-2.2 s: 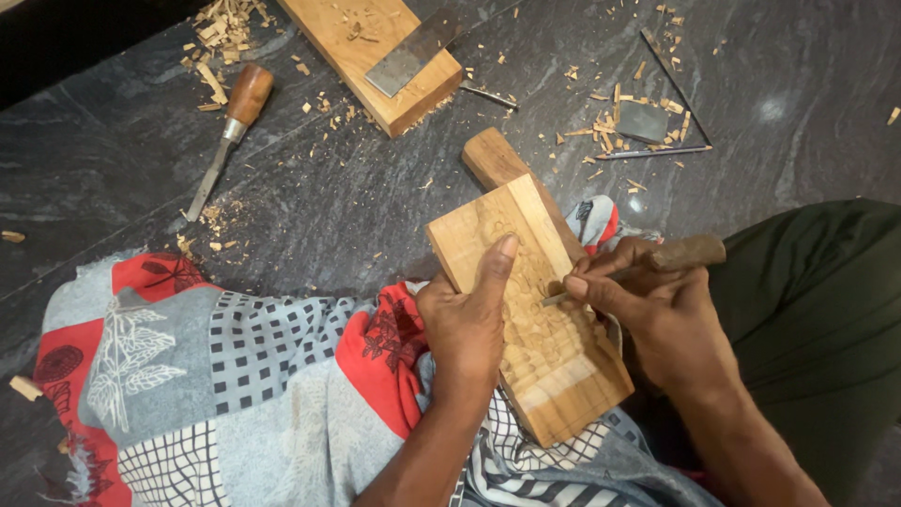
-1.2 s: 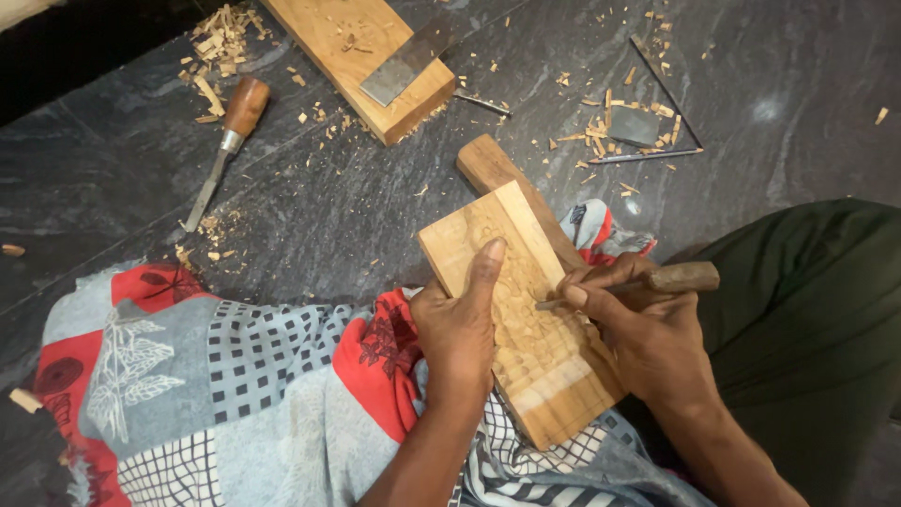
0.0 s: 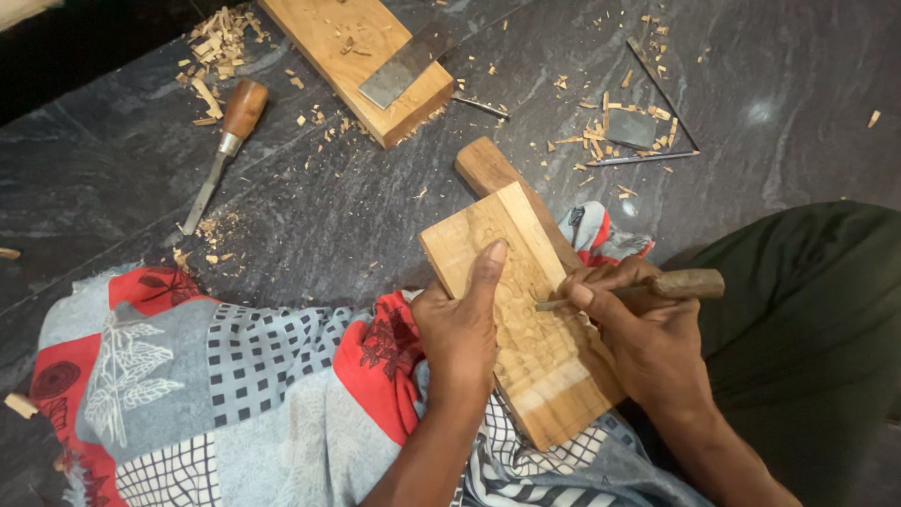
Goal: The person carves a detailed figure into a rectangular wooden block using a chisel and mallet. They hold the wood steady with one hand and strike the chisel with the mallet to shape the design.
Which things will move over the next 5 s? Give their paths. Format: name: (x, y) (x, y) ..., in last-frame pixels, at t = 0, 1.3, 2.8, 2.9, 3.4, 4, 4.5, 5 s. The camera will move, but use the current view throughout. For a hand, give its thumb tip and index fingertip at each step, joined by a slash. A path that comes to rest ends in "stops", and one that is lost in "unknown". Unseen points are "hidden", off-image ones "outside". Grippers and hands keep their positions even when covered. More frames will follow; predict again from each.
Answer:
carving chisel with dark brown handle: (633, 292) (632, 274) (644, 280) (648, 281) (643, 277) stops
left hand: (497, 254)/(494, 245) (502, 253)/(500, 241) (495, 252)/(490, 240) (501, 254)/(496, 243) (511, 256)/(509, 245) stops
right hand: (582, 293)/(596, 296) (575, 285)/(580, 286) (601, 291)/(595, 295) (598, 289)/(599, 286) (591, 292)/(597, 288) (590, 288)/(592, 286) (592, 289)/(598, 283) (593, 287)/(602, 281)

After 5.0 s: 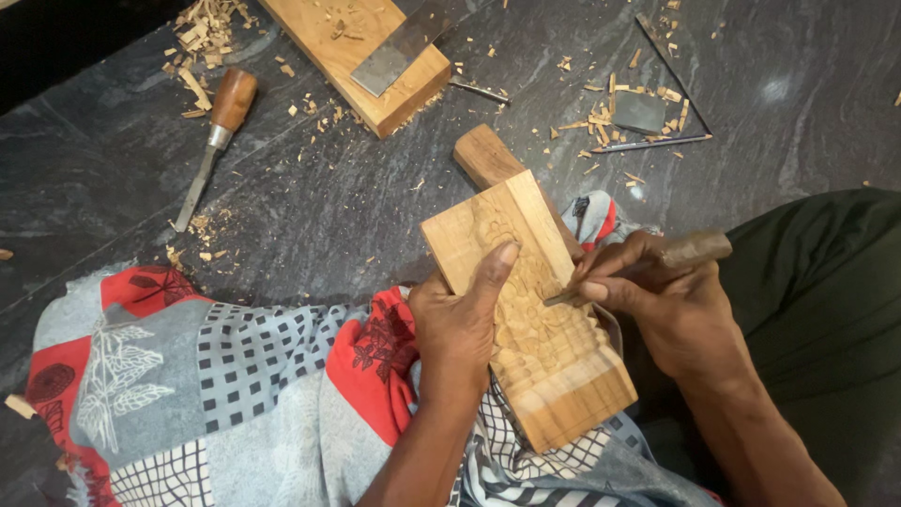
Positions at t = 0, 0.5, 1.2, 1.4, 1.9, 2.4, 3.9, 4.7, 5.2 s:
carving chisel with dark brown handle: (639, 268) (636, 268) (631, 261) (635, 257) (634, 261) (632, 261) (630, 272) (628, 285) (629, 285)
right hand: (589, 285)/(599, 279) (587, 285)/(593, 279) (582, 280)/(588, 277) (601, 267)/(601, 265) (597, 277)/(599, 275) (595, 277)/(597, 272) (598, 283)/(597, 278) (593, 294)/(594, 291) (595, 294)/(591, 285)

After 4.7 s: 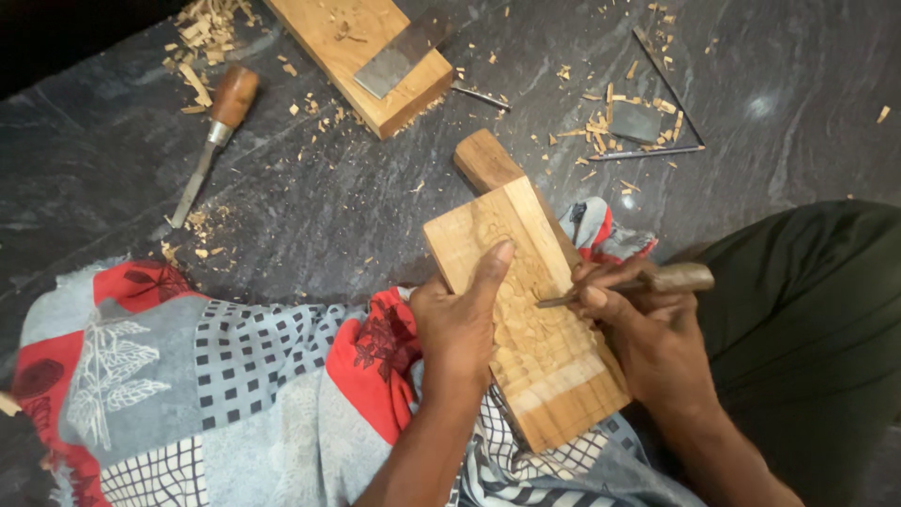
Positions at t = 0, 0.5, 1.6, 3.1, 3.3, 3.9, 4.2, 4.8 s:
carved wooden block: (528, 313) (528, 312) (506, 303) (532, 307) (532, 307) (530, 308) stops
carving chisel with dark brown handle: (628, 286) (630, 285) (624, 328) (643, 318) (678, 309) (641, 326) (666, 291) (667, 297)
left hand: (502, 250)/(501, 242) (500, 250)/(499, 239) (479, 247)/(475, 236) (511, 254)/(511, 240) (505, 256)/(501, 241) (506, 252)/(505, 242) (466, 240)/(484, 236) (460, 244)/(492, 243)
right hand: (594, 295)/(595, 292) (596, 294)/(592, 285) (575, 319)/(580, 313) (580, 316)/(586, 311) (612, 308)/(617, 305) (591, 328)/(592, 320) (632, 285)/(625, 276) (633, 299)/(626, 295)

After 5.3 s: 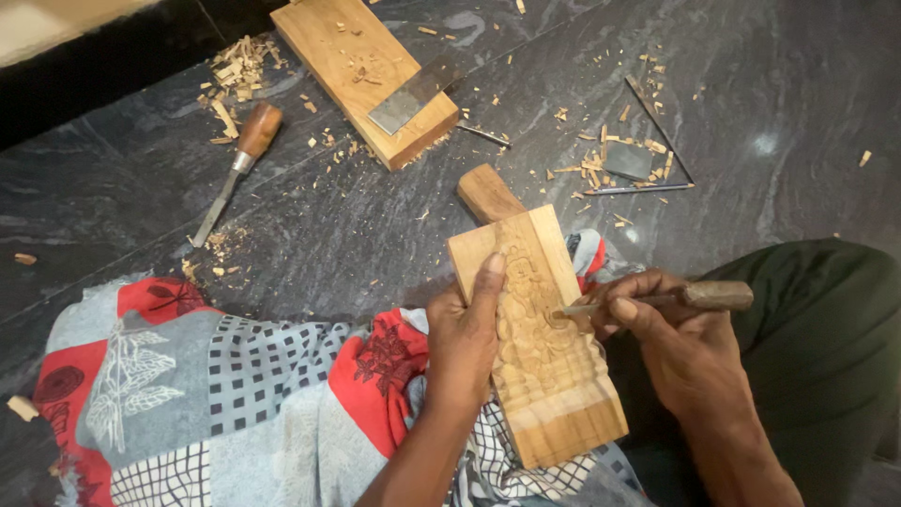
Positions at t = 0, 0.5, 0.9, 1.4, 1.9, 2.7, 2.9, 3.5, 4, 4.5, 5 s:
carved wooden block: (538, 335) (531, 330) (515, 320) stops
carving chisel with dark brown handle: (657, 301) (650, 322) (695, 296) (596, 388) (576, 374) (574, 378) (572, 377) (575, 379) (575, 376) (586, 371) (583, 370)
left hand: (494, 260)/(514, 281) (473, 261)/(499, 274) (443, 259)/(477, 263) (453, 261)/(479, 254) (449, 262)/(478, 257) (470, 259)/(488, 256) stops
right hand: (622, 307)/(615, 299) (602, 320)/(612, 309) (668, 286)/(655, 277) (590, 400)/(588, 341) (576, 388)/(554, 339) (563, 384)/(550, 345) (565, 380)/(552, 340) (569, 381)/(548, 343) (570, 381)/(552, 339) (580, 380)/(569, 335) (582, 387)/(556, 338)

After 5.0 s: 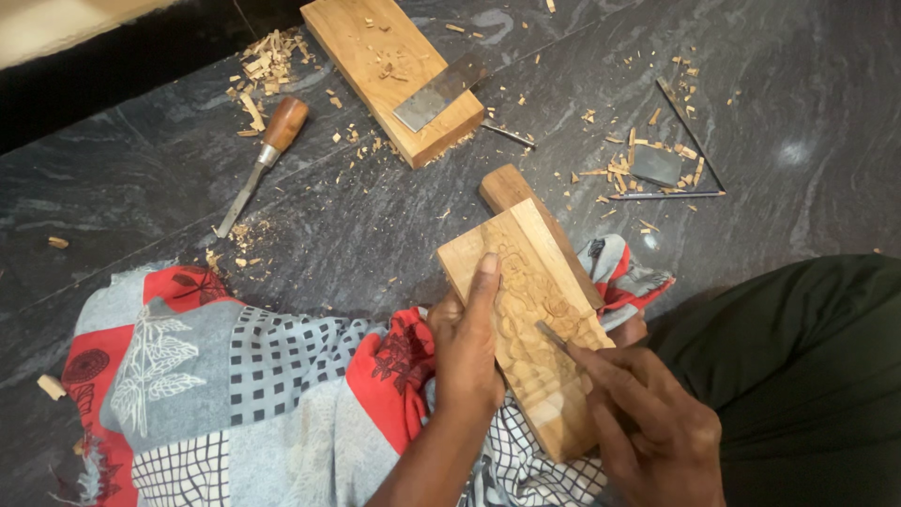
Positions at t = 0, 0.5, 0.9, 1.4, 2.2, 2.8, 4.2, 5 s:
right hand: (600, 394)/(576, 344) (599, 398)/(573, 346) (591, 393)/(569, 352) (597, 380)/(597, 349) (579, 380)/(567, 347) (597, 378)/(584, 332) (584, 367)/(569, 335) (604, 372)/(583, 337)

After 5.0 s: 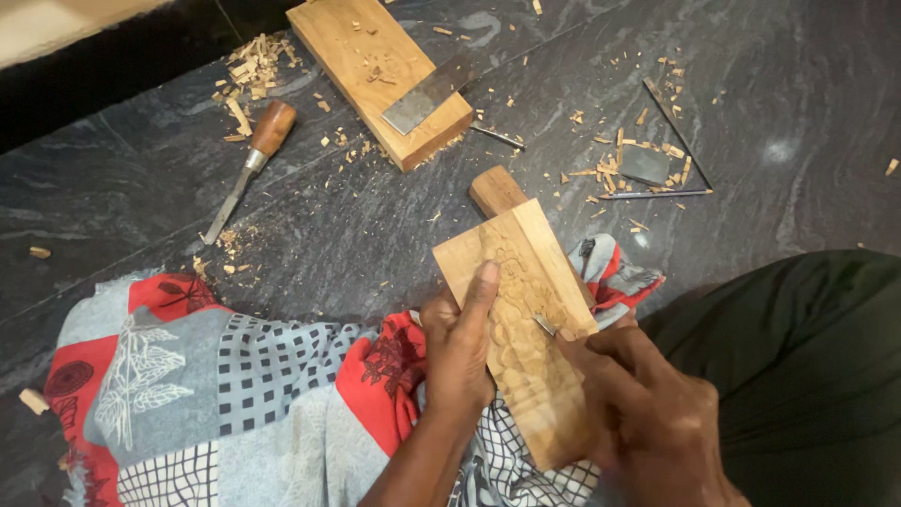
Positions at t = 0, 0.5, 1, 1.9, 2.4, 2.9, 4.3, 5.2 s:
carved wooden block: (531, 332) (530, 331) (527, 327) (521, 328) (519, 324) stops
carving chisel with dark brown handle: (595, 375) (588, 381) (583, 377) (576, 374) stops
left hand: (488, 273)/(506, 265) (486, 273)/(504, 270) (484, 272)/(499, 272) (471, 272)/(487, 263) (477, 271)/(490, 272) (480, 273)/(492, 270) (463, 273)/(483, 272) (483, 273)/(497, 270)
right hand: (592, 373)/(569, 338) (589, 387)/(571, 350) (579, 379)/(563, 344) (576, 381)/(556, 342) (565, 376)/(549, 335) (558, 362)/(551, 332) (566, 375)/(561, 343) (576, 373)/(563, 342)

